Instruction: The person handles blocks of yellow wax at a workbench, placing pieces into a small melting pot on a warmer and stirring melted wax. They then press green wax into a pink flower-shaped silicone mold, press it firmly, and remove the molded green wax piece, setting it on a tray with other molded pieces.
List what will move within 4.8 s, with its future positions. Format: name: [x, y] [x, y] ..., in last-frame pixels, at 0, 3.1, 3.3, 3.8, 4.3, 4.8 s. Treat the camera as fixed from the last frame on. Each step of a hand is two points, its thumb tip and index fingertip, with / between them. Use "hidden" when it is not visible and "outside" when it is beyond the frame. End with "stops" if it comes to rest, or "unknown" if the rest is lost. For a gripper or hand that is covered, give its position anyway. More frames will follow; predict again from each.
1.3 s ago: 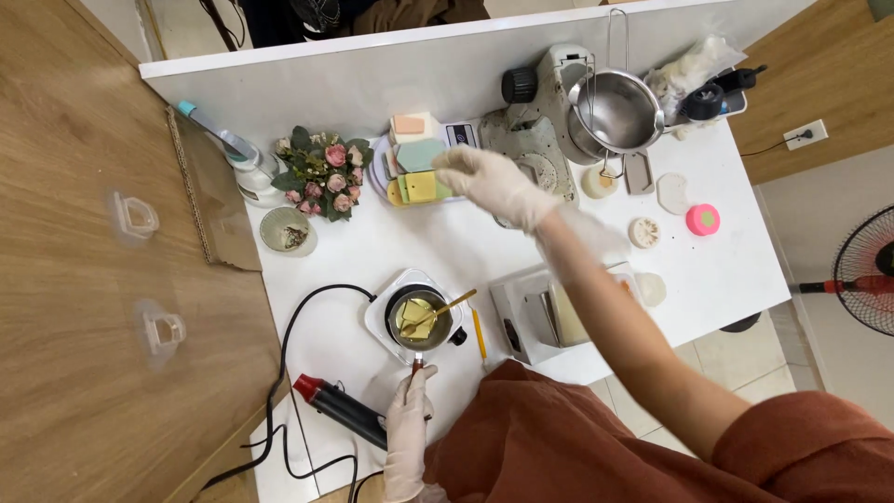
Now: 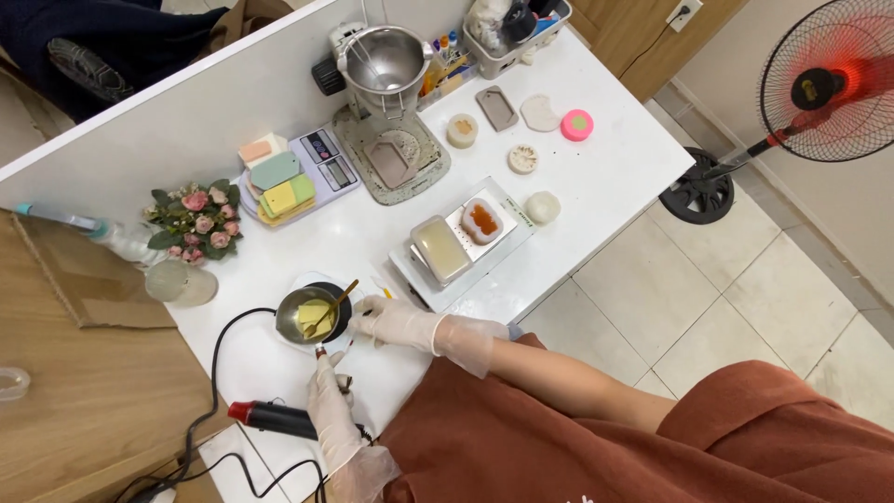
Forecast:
small metal melting pot with wooden handle: [309, 317] [306, 287] stops
pink silicone mold with green wax flower: [577, 126] [568, 121] [580, 86] outside [565, 25] [554, 37]
left hand: [323, 357]/[343, 355] [505, 215]/[469, 218] [527, 185]/[485, 187] [571, 30]/[561, 34] [535, 13]/[540, 29] [511, 17]/[527, 38]
right hand: [351, 324]/[354, 313] [561, 137]/[570, 103] [567, 104]/[587, 67] [601, 40]/outside outside/[565, 31] outside/[546, 45]

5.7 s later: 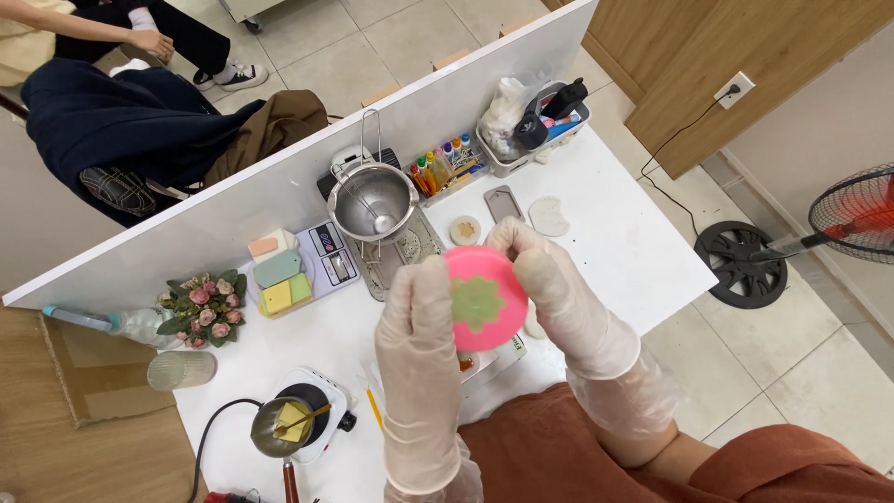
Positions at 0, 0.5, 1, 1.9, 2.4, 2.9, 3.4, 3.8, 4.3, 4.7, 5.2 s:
left hand: [448, 274]/[470, 280] [422, 281]/[446, 272] [427, 288]/[458, 279] [433, 295]/[457, 270] [425, 291]/[450, 290] [438, 286]/[455, 286] [426, 290]/[459, 284] [426, 288]/[459, 288] [425, 288]/[456, 294] [416, 286]/[462, 279] [422, 288]/[460, 277]
right hand: [521, 248]/[496, 278] [513, 247]/[490, 283] [510, 254]/[503, 289] [530, 241]/[486, 263] [519, 269]/[493, 284] [516, 251]/[486, 278] [513, 254]/[494, 291] [514, 250]/[490, 284] [517, 245]/[491, 277] [520, 240]/[488, 276] [520, 237]/[482, 263]

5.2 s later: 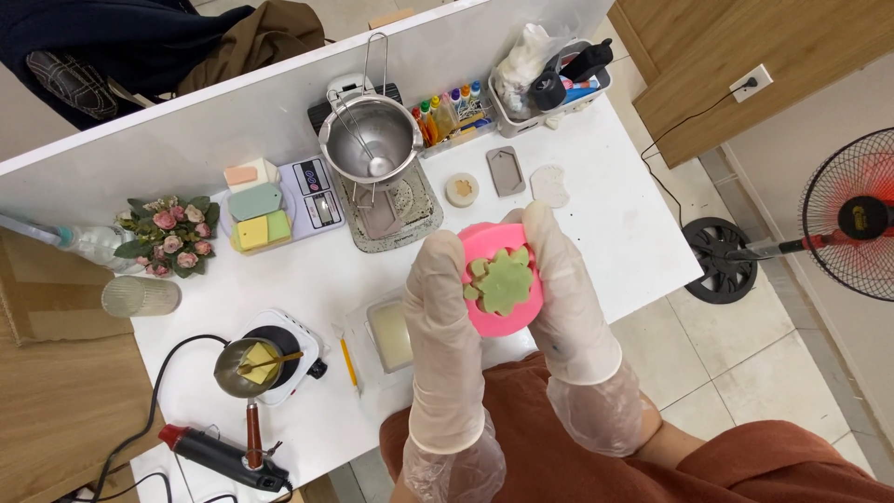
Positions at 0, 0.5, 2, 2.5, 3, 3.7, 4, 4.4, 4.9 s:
pink silicone mold with green wax flower: [500, 279] [467, 272] [473, 320] [496, 343] [507, 343] [496, 316] [491, 294] [469, 257] [473, 233]
left hand: [434, 254]/[472, 246] [424, 248]/[458, 239] [417, 260]/[452, 261] [443, 268]/[471, 279] [472, 268]/[496, 295] [451, 263]/[481, 260] [442, 255]/[460, 239] [424, 245]/[454, 230] [461, 240]/[467, 237]
right hand: [546, 210]/[497, 234] [484, 238]/[484, 259] [479, 273]/[472, 294] [512, 305]/[493, 312] [524, 315]/[514, 316] [503, 281]/[496, 289] [489, 258]/[497, 240] [493, 244]/[476, 213] [461, 229]/[453, 217]

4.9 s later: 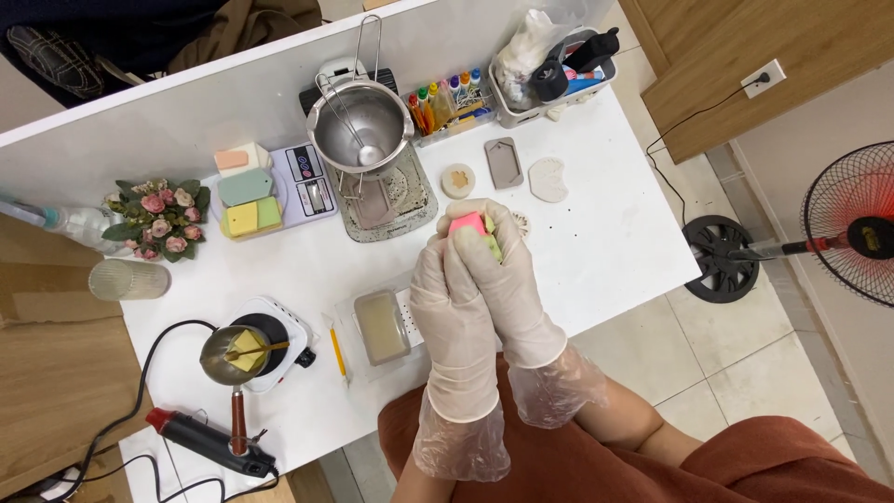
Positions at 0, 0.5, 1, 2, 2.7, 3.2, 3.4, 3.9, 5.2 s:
pink silicone mold with green wax flower: [472, 233] [470, 216] [481, 210] [481, 201] [495, 209] [498, 199] [484, 203] [447, 219] [490, 225]
small green wax fragments: hidden hidden hidden hidden hidden [523, 201] [513, 195] [508, 170] [530, 155]
left hand: [459, 241]/[466, 236] [467, 222]/[475, 227] [479, 206]/[480, 204] [493, 192]/[483, 203] [495, 188]/[489, 203] [483, 182]/[476, 199] [462, 186]/[464, 205] [420, 205]/[432, 223] [446, 218]/[460, 206]
right hand: [459, 230]/[451, 215] [470, 211]/[458, 202] [483, 201]/[468, 192] [492, 193]/[475, 201] [503, 184]/[484, 202] [528, 183]/[504, 176] [528, 180]/[511, 168] [517, 144]/[499, 158] [518, 207]/[509, 221]

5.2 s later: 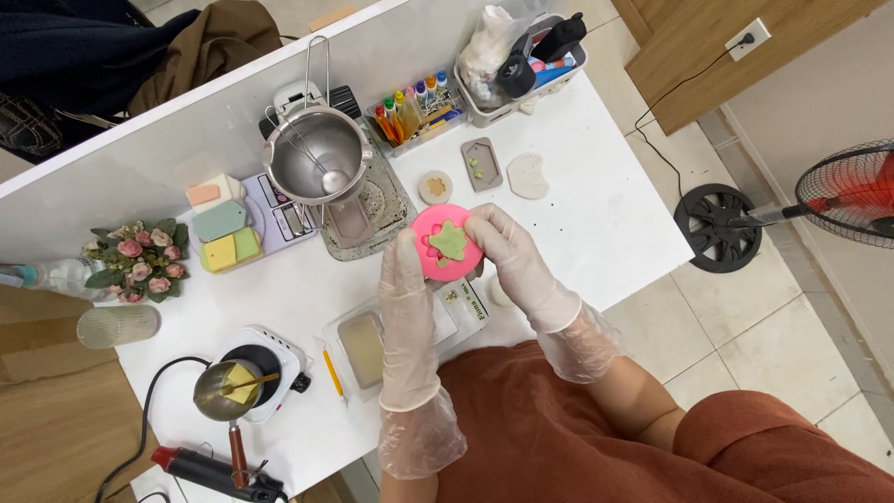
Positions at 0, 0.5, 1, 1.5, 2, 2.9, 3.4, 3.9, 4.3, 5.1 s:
pink silicone mold with green wax flower: [446, 243] [437, 250] [445, 244] [449, 272] [461, 283] [473, 335] [444, 270] [442, 278] [459, 262] [469, 277]
left hand: [396, 243]/[415, 227] [409, 241]/[425, 236] [407, 248]/[418, 238] [407, 248]/[421, 241] [405, 256]/[440, 245] [411, 283]/[454, 293] [393, 268]/[422, 243] [386, 271]/[413, 249] [418, 259]/[440, 246] [413, 258]/[446, 250]
right hand: [472, 223]/[466, 236] [464, 233]/[458, 217] [469, 229]/[460, 221] [468, 240]/[461, 255] [488, 240]/[471, 260] [509, 305]/[484, 303] [462, 279]/[477, 241] [468, 294]/[474, 249] [491, 232]/[481, 232] [490, 244]/[468, 246]

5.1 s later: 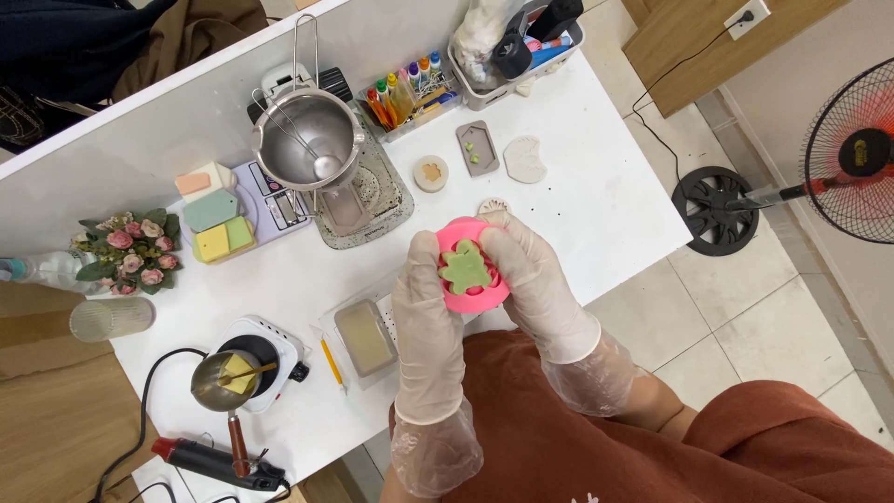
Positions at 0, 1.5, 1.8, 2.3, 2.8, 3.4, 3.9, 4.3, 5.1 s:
pink silicone mold with green wax flower: [471, 265] [496, 307] [510, 310] [486, 296] [482, 301] [495, 306] [493, 308] stops
left hand: [414, 246]/[447, 237] [459, 251]/[479, 277] [482, 263]/[488, 286] [449, 250]/[464, 266] [430, 242]/[479, 257] [460, 253]/[477, 268] [453, 256]/[468, 282] [445, 256]/[473, 282] [460, 262]/[475, 282]
right hand: [493, 230]/[470, 233] [512, 280]/[494, 265] [540, 281]/[503, 267] [505, 285]/[482, 263] [506, 299]/[483, 266] [510, 302]/[491, 268] [508, 305]/[490, 271] [509, 316]/[485, 281] [509, 313]/[487, 278]

